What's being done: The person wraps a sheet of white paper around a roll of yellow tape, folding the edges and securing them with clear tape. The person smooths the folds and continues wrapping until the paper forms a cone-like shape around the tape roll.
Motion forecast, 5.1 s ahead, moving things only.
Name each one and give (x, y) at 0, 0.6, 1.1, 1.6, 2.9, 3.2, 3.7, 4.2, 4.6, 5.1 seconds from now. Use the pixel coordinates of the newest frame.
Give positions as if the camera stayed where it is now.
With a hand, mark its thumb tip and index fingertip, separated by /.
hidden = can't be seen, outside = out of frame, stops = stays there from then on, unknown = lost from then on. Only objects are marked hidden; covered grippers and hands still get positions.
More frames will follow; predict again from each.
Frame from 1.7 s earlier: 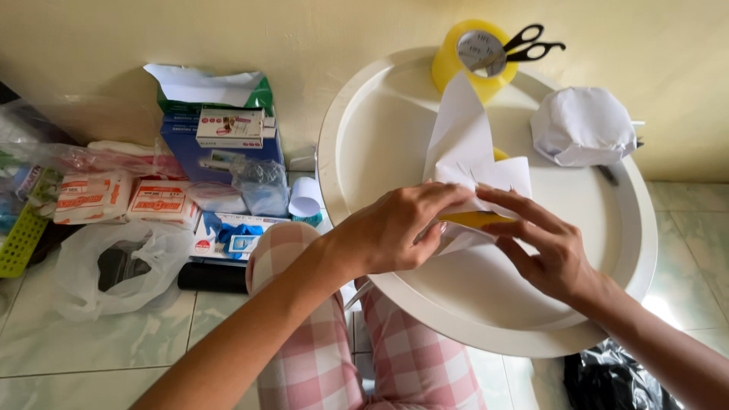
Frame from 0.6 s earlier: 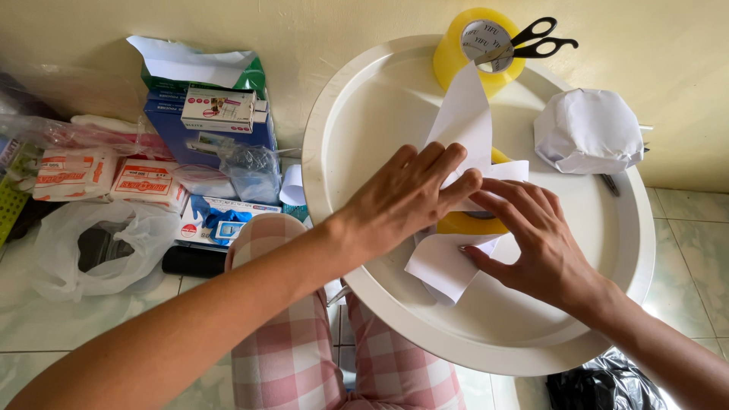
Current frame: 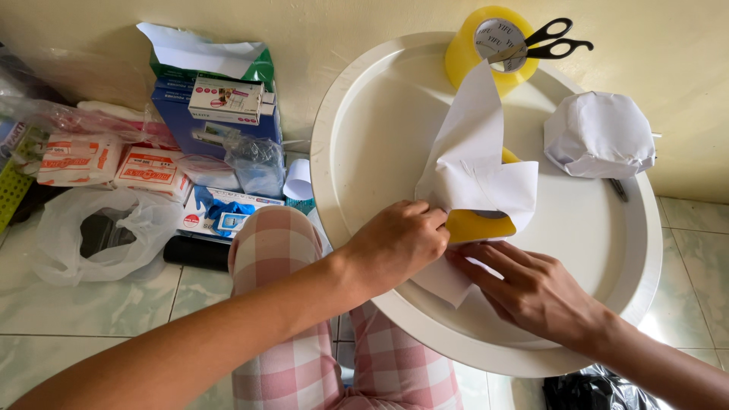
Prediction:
white paper partly wrapped around a yellow tape roll: (476, 194) (470, 188) (472, 184) stops
left hand: (404, 229)/(416, 254) (401, 254)/(418, 256) (422, 279)/(415, 252) (439, 267)/(441, 237) (441, 239)/(454, 199) (439, 230)/(454, 200) (439, 224)/(455, 188) (439, 222)/(454, 196) (437, 218)/(454, 203) (437, 212)/(448, 200)
right hand: (485, 275)/(459, 261) (465, 275)/(447, 245) (477, 274)/(468, 244) (488, 244)/(483, 238) (488, 224)/(490, 226) (486, 224)/(487, 226) (511, 223)/(511, 208) (504, 215)/(518, 208) (473, 250)/(489, 215) (494, 215)/(500, 225)

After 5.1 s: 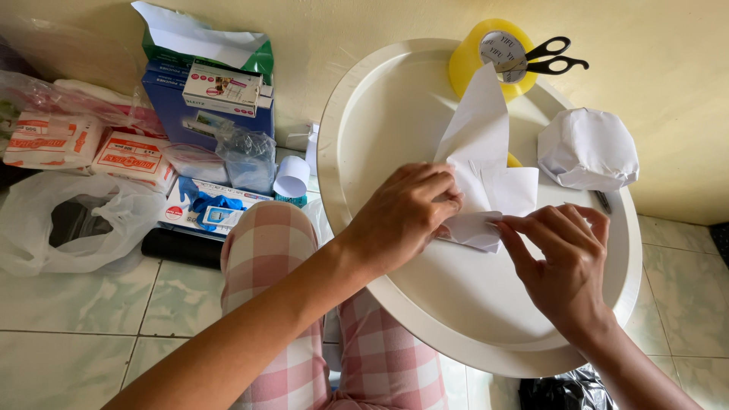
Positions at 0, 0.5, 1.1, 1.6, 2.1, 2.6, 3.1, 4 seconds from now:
left hand: (444, 216)/(457, 205) (432, 253)/(453, 209) (426, 236)/(438, 215) (449, 228)/(454, 220) (452, 225)/(448, 221) (416, 215)/(438, 220) (445, 190)/(425, 210) (456, 211)/(456, 214)

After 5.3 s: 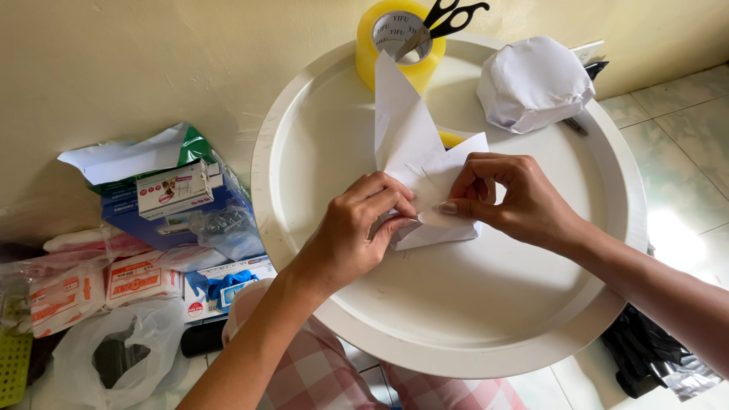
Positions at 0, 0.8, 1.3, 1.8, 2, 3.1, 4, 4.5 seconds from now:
white paper partly wrapped around a yellow tape roll: (431, 182) (429, 174) (420, 174) (423, 168) (421, 169) (408, 189) (415, 169) (419, 170)
left hand: (412, 218)/(412, 221) (497, 304)/(440, 218) (498, 293)/(423, 223) (459, 274)/(422, 206) (467, 282)/(422, 210) (445, 242)/(432, 227) (430, 248)/(431, 210) (434, 247)/(437, 209)
right hand: (447, 210)/(456, 206) (442, 205)/(450, 197) (446, 196)/(446, 197) (458, 193)/(426, 206) (461, 197)/(432, 208) (340, 126)/(321, 112) (257, 95)/(257, 97) (437, 148)/(427, 141)

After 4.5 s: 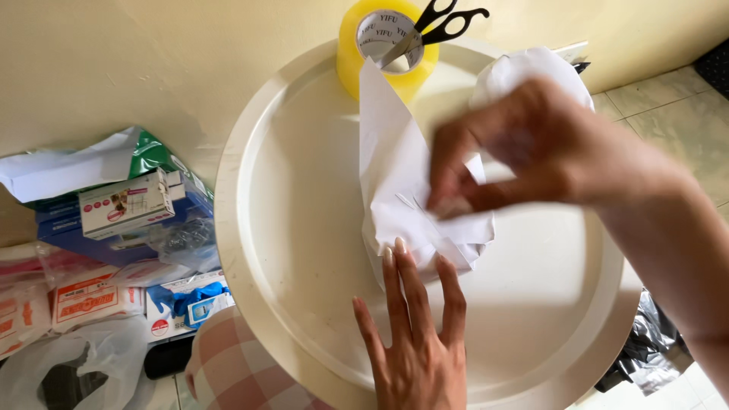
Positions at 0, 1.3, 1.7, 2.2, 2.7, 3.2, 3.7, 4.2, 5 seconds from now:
white paper partly wrapped around a yellow tape roll: (416, 211) (421, 208) (419, 209) (413, 210) (415, 209) (415, 210) (414, 220) (396, 227) (413, 213)
small strip of clear tape: (439, 231) (455, 243) (449, 239) (441, 238) hidden hidden hidden hidden hidden
left hand: (433, 299)/(437, 259) (436, 298)/(440, 252) (434, 301)/(437, 254) (435, 309)/(435, 258) (437, 308)/(428, 268) (437, 319)/(440, 257) (446, 302)/(443, 277) (431, 292)/(426, 282) (432, 308)/(435, 267)
right hand: (449, 215)/(436, 203) (459, 262)/(453, 245) (461, 265)/(443, 233) (447, 241)/(447, 132) (461, 277)/(459, 145) (463, 275)/(448, 176) (391, 203)/(363, 175) (184, 159)/(199, 151) (391, 213)/(380, 215)

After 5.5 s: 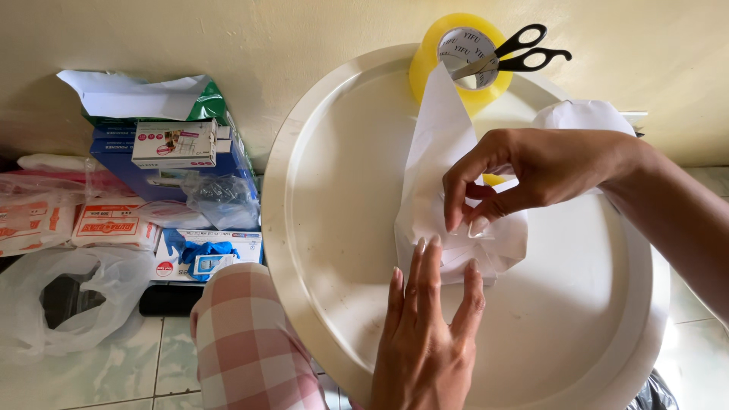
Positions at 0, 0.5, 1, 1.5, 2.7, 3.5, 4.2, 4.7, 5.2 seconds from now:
white paper partly wrapped around a yellow tape roll: (458, 214) (458, 216) (453, 215) (450, 212) (448, 210) (444, 216) stops
small strip of clear tape: (467, 233) (449, 245) (443, 242) (453, 238) (490, 218) (447, 249) stops
left hand: (441, 305)/(470, 271) (447, 301)/(471, 265) (450, 299)/(469, 267) (454, 299)/(467, 267) (448, 294)/(465, 269) (445, 298)/(461, 266) stops
right hand: (467, 229)/(455, 235) (449, 247)/(378, 179) (438, 254)/(374, 174) (456, 240)/(393, 192) (503, 207)/(490, 205) (448, 247)/(411, 214) (440, 257)/(397, 217) (438, 255)/(409, 219) (439, 262)/(436, 202)

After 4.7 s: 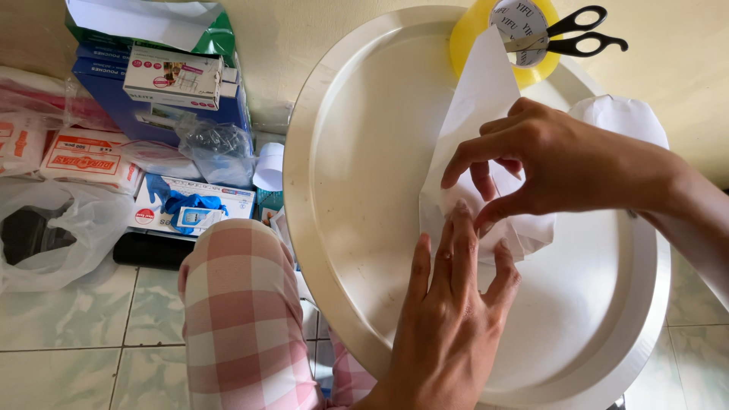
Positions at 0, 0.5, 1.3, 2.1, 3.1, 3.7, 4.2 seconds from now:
white paper partly wrapped around a yellow tape roll: (485, 194) (487, 193) (494, 195) (504, 205) (604, 305) (625, 302) (647, 295)
left hand: (478, 284)/(498, 248) (480, 283)/(499, 249) (478, 295)/(506, 244) (439, 262)/(482, 191) (618, 375)/(681, 275) (648, 372)/(696, 286) (620, 336)/outside
right hand: (475, 234)/(450, 192) (475, 241)/(482, 178) (465, 219)/(493, 187) (501, 282)/(560, 180) (698, 382)/(613, 250) outside outside

